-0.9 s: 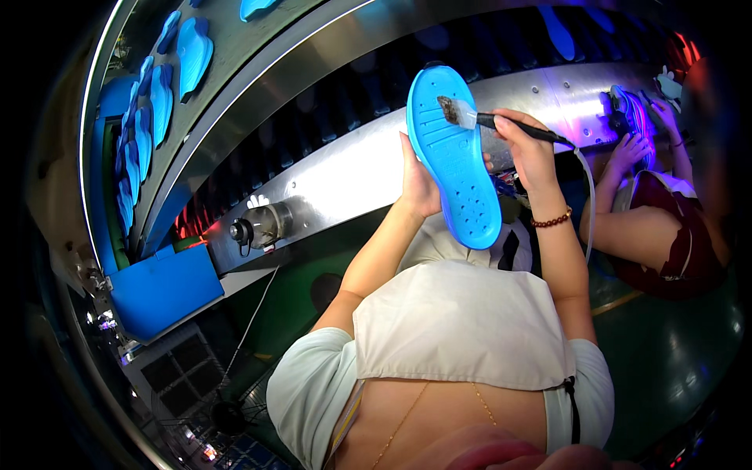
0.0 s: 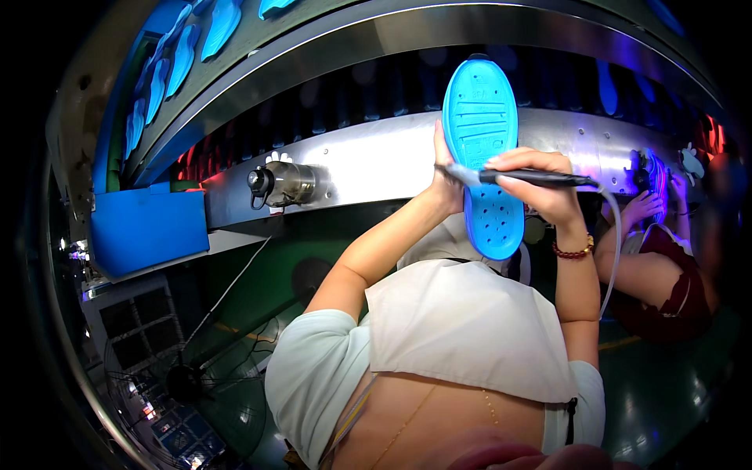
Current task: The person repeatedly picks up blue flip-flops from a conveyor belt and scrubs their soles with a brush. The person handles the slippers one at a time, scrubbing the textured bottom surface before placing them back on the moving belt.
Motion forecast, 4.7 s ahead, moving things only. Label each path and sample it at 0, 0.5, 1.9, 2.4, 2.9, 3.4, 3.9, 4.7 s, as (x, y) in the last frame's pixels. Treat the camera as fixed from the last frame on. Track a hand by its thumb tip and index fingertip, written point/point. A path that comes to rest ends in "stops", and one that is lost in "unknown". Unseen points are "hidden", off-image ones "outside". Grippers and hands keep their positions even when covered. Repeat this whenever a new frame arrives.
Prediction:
blue slipper sole: (484, 155) (467, 123) (549, 96) (536, 171) (517, 168) (465, 126) (462, 131) (479, 94)
black-handled brush with tube: (517, 177) (524, 180) (549, 220) (556, 229) (571, 214) (567, 219) (502, 252) (555, 190)
left hand: (431, 120)/(498, 126) (399, 98)/(489, 99) (488, 102)/(525, 100) (527, 145)/(528, 158) (480, 132)/(495, 147) (411, 89)/(461, 103) (413, 88)/(485, 99) (406, 44)/(482, 44)
right hand: (512, 168)/(506, 155) (510, 183)/(504, 169) (539, 224)/(535, 204) (545, 232)/(539, 218) (562, 224)/(557, 210) (553, 224)/(553, 207) (492, 233)/(491, 228) (554, 196)/(552, 178)

